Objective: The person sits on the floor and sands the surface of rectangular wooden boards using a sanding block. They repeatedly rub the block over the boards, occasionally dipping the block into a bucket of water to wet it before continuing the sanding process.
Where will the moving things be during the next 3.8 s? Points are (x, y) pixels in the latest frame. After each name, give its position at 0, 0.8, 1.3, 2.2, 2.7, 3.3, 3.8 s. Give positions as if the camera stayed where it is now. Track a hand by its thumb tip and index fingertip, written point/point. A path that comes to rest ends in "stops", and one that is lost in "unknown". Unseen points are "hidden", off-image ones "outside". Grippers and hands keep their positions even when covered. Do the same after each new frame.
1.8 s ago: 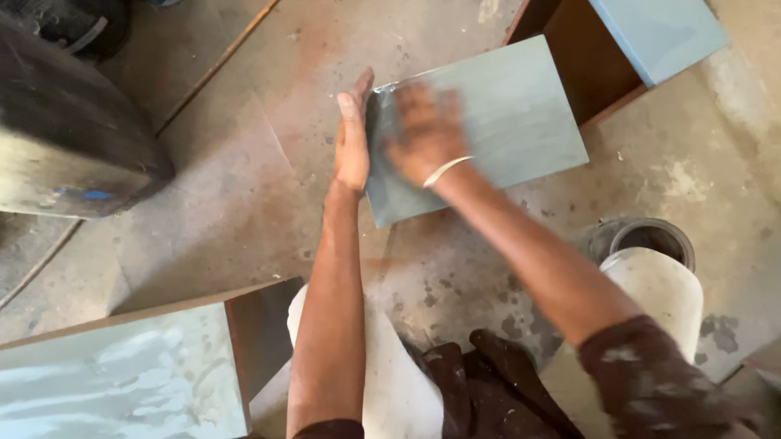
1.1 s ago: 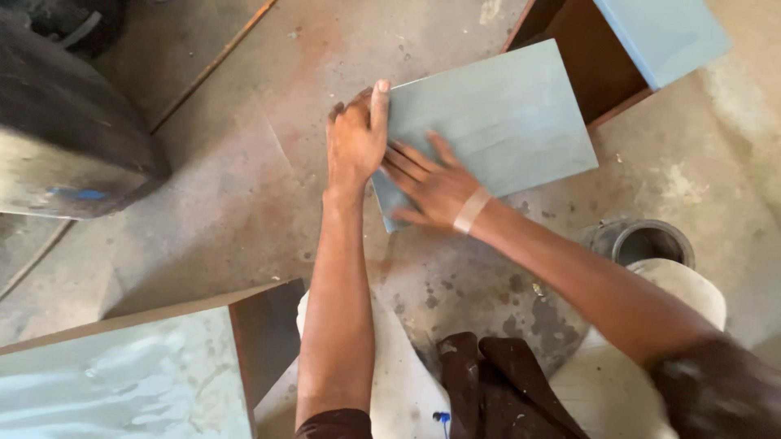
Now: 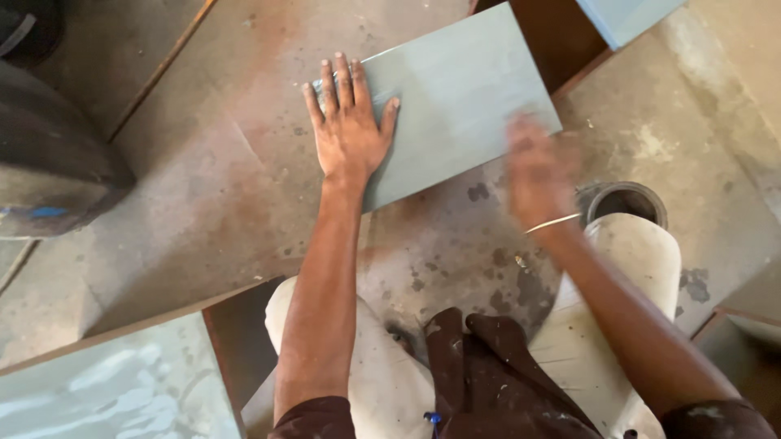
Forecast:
grey-green faced wooden drawer: (439, 107) (434, 104) (456, 111) (462, 115) (457, 119) (454, 120) (449, 117)
dark flat sanding block: hidden hidden hidden (432, 220) (365, 242) (423, 227) (418, 214)
left hand: (395, 102)/(353, 64) (433, 99)/(413, 51) (442, 109)/(432, 54) (442, 123)/(442, 70) (439, 132)/(440, 79) (434, 127)/(437, 77) (438, 124)/(430, 74)
right hand: (515, 169)/(507, 128) (507, 134)/(543, 137) (462, 167)/(489, 172) (437, 224)/(432, 212) (380, 244)/(363, 244) (420, 240)/(423, 219) (412, 231)/(424, 216)

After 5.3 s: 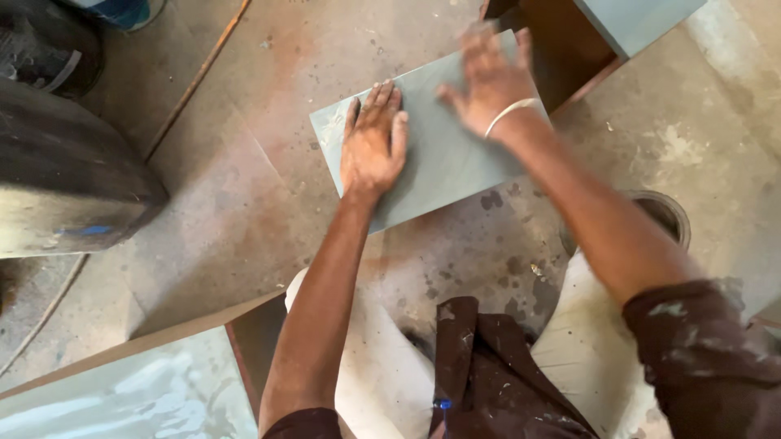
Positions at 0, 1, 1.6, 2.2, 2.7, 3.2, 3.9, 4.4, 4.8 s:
grey-green faced wooden drawer: (432, 132) (428, 133) (435, 123) (441, 133) (455, 134) (464, 127) (458, 129) (455, 131) (423, 146)
dark flat sanding block: (478, 37) (515, 92) hidden hidden hidden (530, 98) (418, 203) (425, 142) hidden
left hand: (398, 120)/(393, 93) (422, 142)/(398, 93) (422, 138)/(399, 89) (424, 139)/(400, 90) (423, 137)/(402, 93) (407, 122)/(406, 99) (405, 119)/(395, 89) (441, 172)/(416, 127) (403, 156)/(356, 121)
right hand: (438, 102)/(466, 49) (467, 167)/(499, 94) (466, 181)/(520, 117) (440, 122)/(496, 63) (442, 107)/(494, 52) (469, 162)/(508, 102) (433, 246)/(421, 213) (423, 158)/(437, 112) (444, 112)/(439, 89)

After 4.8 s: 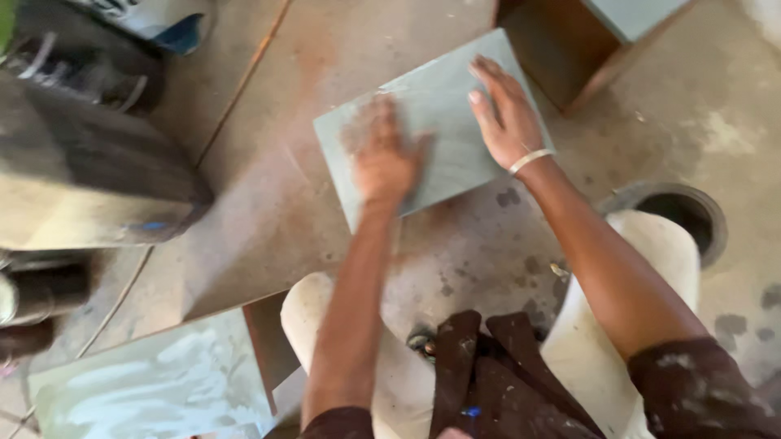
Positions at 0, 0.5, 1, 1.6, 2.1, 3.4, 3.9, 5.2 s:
grey-green faced wooden drawer: (434, 132) (412, 133) (390, 139) (384, 144) (368, 151) (360, 150) (372, 154) (429, 116)
dark flat sanding block: hidden hidden hidden (314, 140) (240, 186) (211, 155) (155, 198) (379, 119)
left hand: (429, 135)/(385, 97) (418, 118)/(372, 83) (386, 167)/(321, 162) (397, 160)/(322, 133) (266, 211)/(232, 173) (226, 177)/(197, 144) (173, 208)/(124, 188) (394, 151)/(366, 106)
right hand: (472, 92)/(471, 66) (508, 78)/(486, 61) (478, 87)/(464, 76) (448, 99)/(445, 80) (427, 141)/(469, 73) (396, 87)/(437, 24) (203, 149)/(186, 139) (465, 177)/(445, 182)

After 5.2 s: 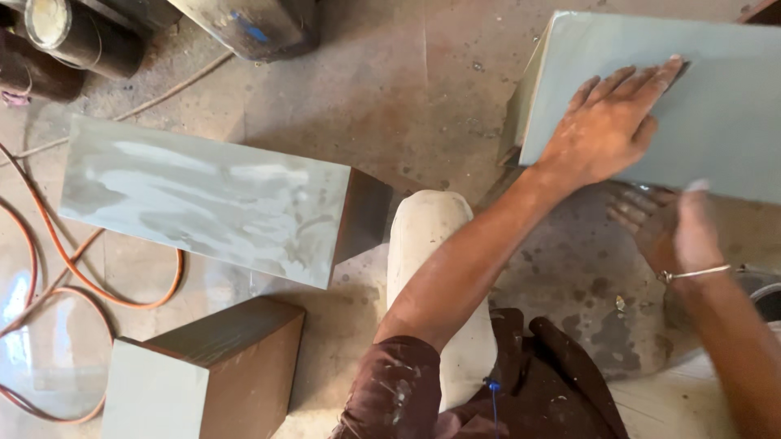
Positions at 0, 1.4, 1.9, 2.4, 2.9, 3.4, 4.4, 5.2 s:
grey-green faced wooden drawer: (671, 107) outside stops
dark flat sanding block: (674, 73) (694, 97) outside (768, 344) (747, 345) (767, 336) outside hidden
small dark water bucket: (759, 305) (759, 305) (779, 361) (769, 374) (753, 336) outside outside outside
left hand: (651, 116)/(678, 51) (670, 144)/(694, 69) outside (733, 340)/(749, 306) (702, 315)/(710, 285) (712, 323)/(729, 295) (763, 97)/(744, 93) (758, 156)/(718, 169)
right hand: (700, 181)/(641, 179) (632, 161)/(607, 158) (766, 365)/(776, 359) (665, 339)/(671, 331) (757, 361)/(745, 334) (682, 345)/(674, 342) outside (653, 162)/(645, 117)

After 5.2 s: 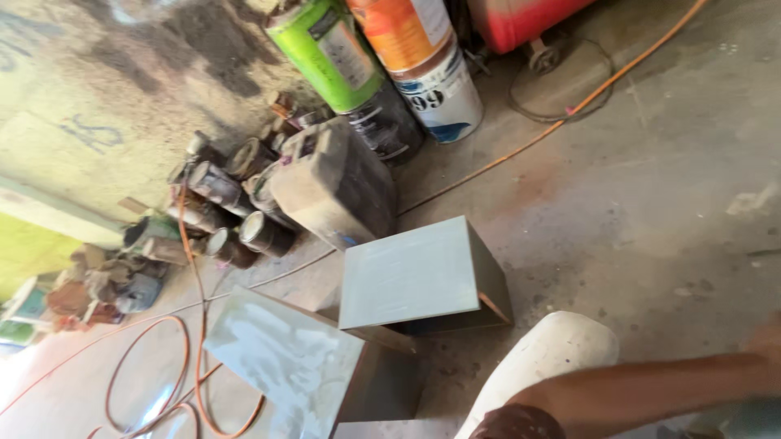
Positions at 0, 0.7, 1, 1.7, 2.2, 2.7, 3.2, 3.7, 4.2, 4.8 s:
light blue faced wooden drawer: outside (779, 411) (759, 423) (762, 434) outside outside outside outside outside outside
dark flat sanding block: hidden hidden hidden hidden hidden outside outside (750, 416) outside outside
left hand: outside/(779, 357) outside outside outside outside outside outside outside outside outside
right hand: (661, 308)/(663, 272) (718, 422)/(769, 368) (688, 416)/(773, 374) outside outside outside (740, 402)/outside (667, 428)/(740, 402) outside outside

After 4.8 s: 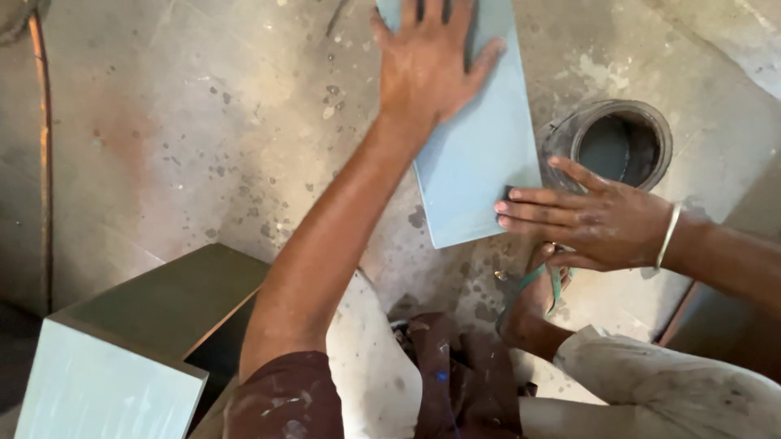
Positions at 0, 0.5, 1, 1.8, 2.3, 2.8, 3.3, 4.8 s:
dark flat sanding block: (512, 199) (501, 200) (468, 205) (501, 125) hidden hidden hidden (497, 199)
left hand: (501, 37)/outside (499, 42)/outside (495, 34)/outside (446, 41)/outside (442, 37)/outside (442, 34)/outside outside (494, 25)/outside
right hand: (526, 276)/(479, 225) (520, 272)/(473, 226) (505, 278)/(454, 230) (505, 225)/(488, 134) (478, 119)/(480, 33) (473, 89)/(479, 5) (465, 173)/(460, 94) (506, 293)/(468, 220)

